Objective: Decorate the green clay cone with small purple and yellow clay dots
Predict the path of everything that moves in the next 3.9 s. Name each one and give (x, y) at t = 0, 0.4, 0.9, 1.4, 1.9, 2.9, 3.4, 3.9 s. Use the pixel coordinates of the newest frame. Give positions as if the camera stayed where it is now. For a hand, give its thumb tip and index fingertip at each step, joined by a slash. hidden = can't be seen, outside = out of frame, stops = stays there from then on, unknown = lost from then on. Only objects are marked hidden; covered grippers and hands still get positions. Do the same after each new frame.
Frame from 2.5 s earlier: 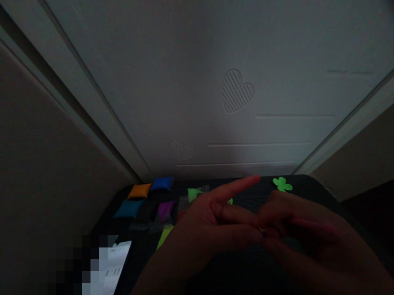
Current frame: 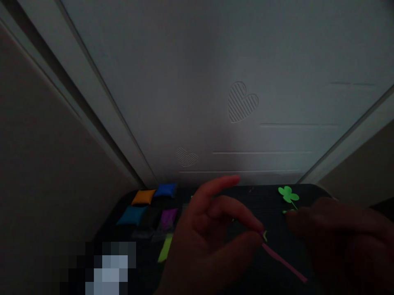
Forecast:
thin pink sculpting stick: hidden (358, 268) (350, 265) (349, 268) (345, 264) (343, 260) (331, 245) (327, 242)
tiny purple and yellow clay piece: (264, 235) (276, 249) (272, 244) (273, 248) (273, 244) (274, 250) (263, 230) (266, 230)
left hand: (263, 236)/(240, 180) (270, 251)/(244, 185) (269, 249)/(244, 188) (272, 249)/(245, 188) (273, 244)/(246, 186) (273, 250)/(245, 182) (260, 230)/(254, 188) (265, 233)/(255, 188)

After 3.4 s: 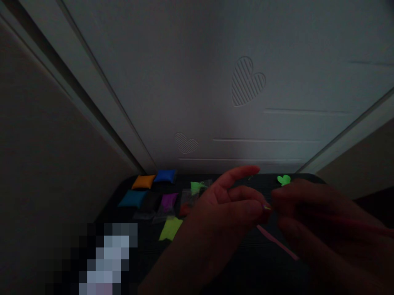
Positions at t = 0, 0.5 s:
thin pink sculpting stick: (345, 221) (337, 220)
right hand: (277, 216)/(279, 200) (267, 218)/(268, 208)

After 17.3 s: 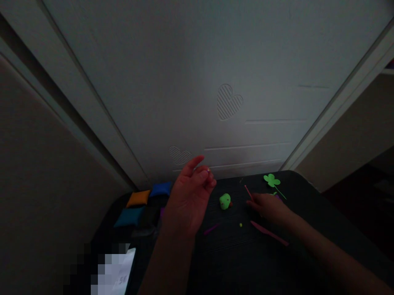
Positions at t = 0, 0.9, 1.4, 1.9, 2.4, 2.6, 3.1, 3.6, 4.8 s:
thin pink sculpting stick: (252, 197) hidden hidden hidden hidden hidden (253, 206) stops
tiny purple and yellow clay piece: (209, 171) (244, 187) (249, 187) (247, 185) (247, 185) (247, 185) (256, 177) (308, 160) (323, 155)
green clay cone: (225, 201) (225, 201) (225, 201) (225, 201) (225, 201) (225, 201) (225, 201) (225, 201) (247, 180)
left hand: (207, 172)/(202, 156) (245, 190)/(234, 168) (249, 190)/(238, 170) (247, 186)/(235, 167) (247, 190)/(236, 167) (246, 188)/(236, 168) (240, 184)/(233, 167) (236, 207)/(222, 183) (259, 193)/(250, 159)
right hand: (249, 202)/(254, 204) (250, 196)/(250, 185) (251, 193)/(252, 186) (250, 191)/(249, 187) (249, 192)/(249, 189) (249, 192)/(248, 188) (258, 183)/(258, 178) (309, 164)/(314, 157) (326, 160)/(327, 154)

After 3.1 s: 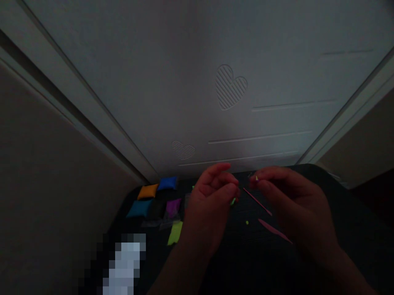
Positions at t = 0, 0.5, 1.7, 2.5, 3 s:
tiny purple and yellow clay piece: (255, 179) (331, 157) (357, 150) outside (341, 202)
green clay cone: (233, 201) (233, 201) (250, 179) (305, 203) (299, 205)
left hand: (235, 187)/(228, 166) (241, 205)/(226, 180) (263, 195)/(250, 155) (346, 267)/(295, 186) (322, 253)/(295, 190)
right hand: (258, 186)/(258, 181) (331, 163)/(340, 153) (361, 158)/(363, 150) outside (347, 224)/(362, 216)

